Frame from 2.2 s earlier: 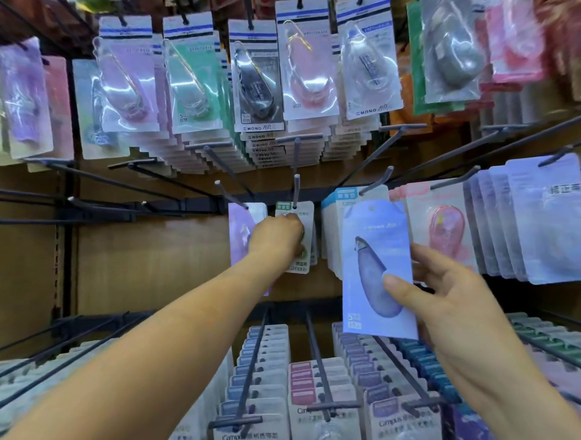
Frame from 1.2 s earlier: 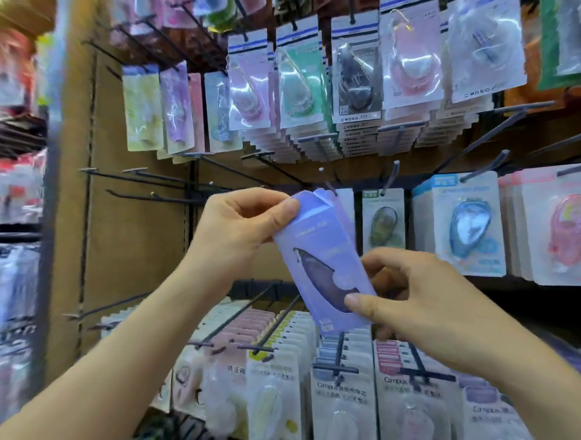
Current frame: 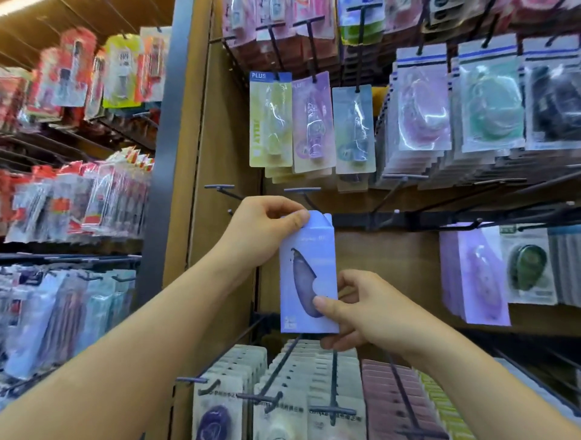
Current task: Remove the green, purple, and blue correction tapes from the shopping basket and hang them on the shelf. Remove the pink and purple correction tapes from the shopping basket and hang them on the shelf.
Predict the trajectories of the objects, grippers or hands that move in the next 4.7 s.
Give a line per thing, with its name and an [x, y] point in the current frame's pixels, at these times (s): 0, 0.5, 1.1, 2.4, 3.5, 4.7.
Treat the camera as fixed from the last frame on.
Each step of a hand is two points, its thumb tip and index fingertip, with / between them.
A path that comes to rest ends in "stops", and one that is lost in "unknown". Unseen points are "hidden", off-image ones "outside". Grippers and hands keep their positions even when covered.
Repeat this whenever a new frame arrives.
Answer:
periwinkle boxed correction tape: [308, 274] [310, 266] [323, 260] hidden hidden hidden
left hand: [307, 210]/[310, 217] [308, 276]/[302, 237] [317, 266]/[318, 236] unknown
right hand: [311, 299]/[314, 297] [313, 262]/[308, 273] [340, 305]/[336, 295] unknown

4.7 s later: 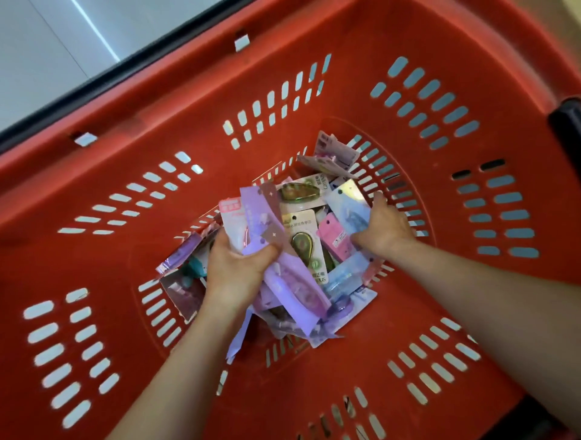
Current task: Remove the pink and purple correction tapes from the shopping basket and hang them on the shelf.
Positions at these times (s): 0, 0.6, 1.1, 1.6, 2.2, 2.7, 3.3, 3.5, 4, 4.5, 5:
pink correction tape pack: [234, 222] [189, 217] hidden hidden hidden hidden hidden hidden hidden hidden hidden
purple correction tape pack: [263, 220] [235, 195] [289, 229] hidden hidden hidden hidden hidden hidden hidden hidden
purple correction tape pack: [292, 286] [318, 309] outside hidden hidden hidden hidden hidden hidden hidden hidden
light blue correction tape pack: [351, 210] [362, 236] [457, 262] hidden hidden hidden hidden hidden hidden hidden hidden
left hand: [276, 244]/[264, 230] [261, 241]/[246, 213] unknown
right hand: [349, 239]/[373, 204] [355, 253]/[322, 236] unknown

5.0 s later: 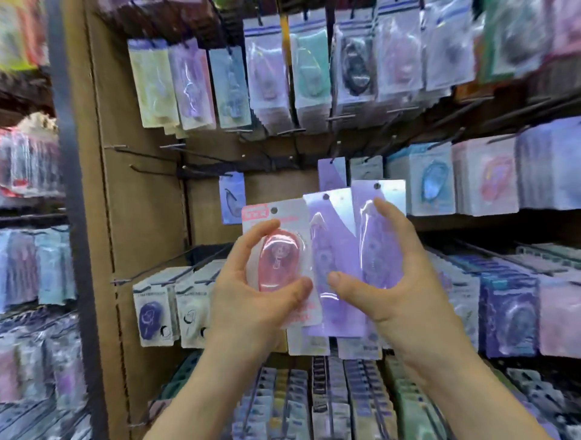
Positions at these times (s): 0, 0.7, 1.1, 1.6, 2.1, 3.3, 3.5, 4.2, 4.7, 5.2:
pink correction tape pack: [281, 263] [395, 229] [499, 185] [497, 175] [504, 174] stops
purple correction tape pack: [333, 263] [437, 225] outside outside outside [526, 218] [503, 217] [343, 181] [345, 189] [341, 191]
purple correction tape pack: [379, 245] [486, 212] outside outside outside outside [554, 197] [396, 199] [390, 196] [395, 197]
light blue correction tape pack: hidden hidden hidden hidden hidden outside [536, 243] [382, 234] [374, 227] [399, 239]
left hand: [316, 286]/[288, 226] [400, 248]/[396, 190] [517, 193]/[505, 135] [525, 179]/[509, 142] [534, 165]/[507, 139] [544, 218]/[572, 206] [520, 231]/[527, 185] [350, 191]/[324, 156] [352, 193]/[344, 165] [341, 198]/[324, 167]
right hand: [318, 289]/[368, 201] [432, 251]/[486, 178] [577, 215]/outside outside outside outside [539, 224]/[532, 192] [382, 225]/[385, 189] [378, 216]/[375, 188] [385, 221]/[392, 194]

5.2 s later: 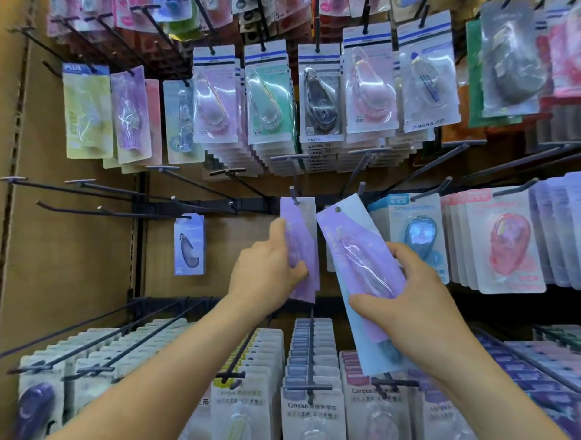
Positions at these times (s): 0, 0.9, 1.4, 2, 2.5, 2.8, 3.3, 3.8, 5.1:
purple correction tape pack: [300, 249] [298, 273] [298, 273] hidden hidden hidden hidden hidden hidden
purple correction tape pack: [363, 265] [341, 259] [327, 237] [300, 253] [296, 255] [297, 258] [301, 251] [304, 247] [299, 246]
light blue correction tape pack: [368, 327] [335, 313] [355, 327] [364, 346] [350, 351] [347, 344] [363, 326] [377, 291] [344, 238]
left hand: [302, 257]/[283, 216] [302, 192]/[316, 218] [283, 183]/[291, 183] [291, 192]/[298, 184] [287, 202]/[293, 182] [319, 254]/[291, 210] [309, 252]/[295, 212] [319, 256]/[294, 210] [302, 166]/[309, 167]
right hand: [350, 298]/[359, 260] [326, 298]/[338, 276] [324, 299]/[334, 269] [331, 316]/[337, 312] [317, 304]/[323, 307] [315, 298]/[321, 313] [341, 288]/[347, 295] [369, 286]/[390, 243] [396, 302]/[374, 275]

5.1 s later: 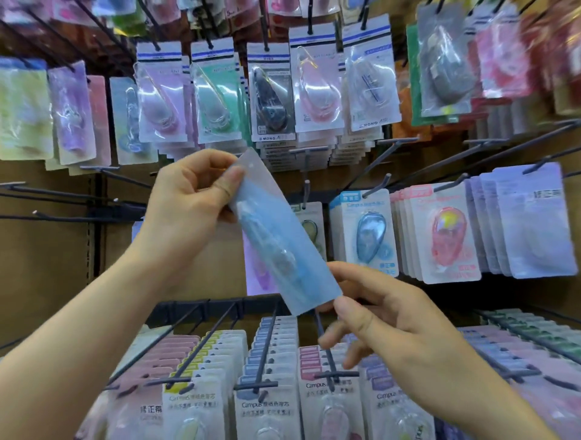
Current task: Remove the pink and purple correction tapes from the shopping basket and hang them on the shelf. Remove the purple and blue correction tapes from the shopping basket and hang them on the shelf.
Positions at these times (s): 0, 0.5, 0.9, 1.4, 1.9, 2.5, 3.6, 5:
light blue correction tape pack: [281, 236] [196, 257] [185, 263] [182, 273] [194, 260] [224, 246] [165, 292] hidden
left hand: [241, 166]/[246, 166] [188, 189]/[189, 185] [184, 197]/[185, 198] [174, 201]/[189, 206] [185, 240]/[198, 241] [217, 238]/[212, 241] outside unknown
right hand: [330, 297]/[308, 272] [225, 299]/[225, 321] [217, 303]/[210, 320] [214, 313]/[206, 326] [214, 287]/[207, 302] [221, 288]/[215, 268] outside unknown

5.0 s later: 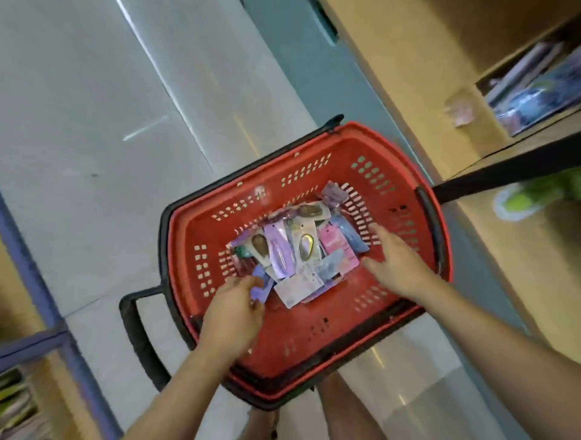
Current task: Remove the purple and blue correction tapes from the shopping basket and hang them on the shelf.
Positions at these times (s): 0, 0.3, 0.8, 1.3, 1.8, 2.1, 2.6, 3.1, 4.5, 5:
purple correction tape pack: [280, 249] [280, 249] [281, 250] [275, 268] [304, 239] [302, 249] [291, 257] [419, 186] hidden hidden
light blue correction tape pack: [350, 233] [350, 233] [343, 242] [334, 244] [321, 231] [318, 237] [351, 244] [498, 167] hidden hidden
light blue correction tape pack: hidden hidden [294, 242] [294, 242] [286, 230] [283, 234] [276, 206] hidden hidden hidden
green correction tape pack: [306, 244] [306, 244] [306, 244] [306, 244] [332, 253] [335, 260] [325, 229] hidden hidden hidden
left hand: [256, 303]/[264, 282] [290, 271]/[280, 255] [288, 244]/[250, 245] [281, 262]/[276, 263] [310, 234]/[307, 236] [306, 243]/[305, 244] [296, 249]/[270, 223] [431, 140]/[401, 125] unknown
right hand: [363, 260]/[368, 231] [339, 239]/[350, 219] [329, 246]/[343, 231] [321, 241]/[331, 217] [311, 236]/[311, 232] [310, 244]/[308, 239] [341, 237]/[354, 212] [452, 146]/[473, 49] unknown

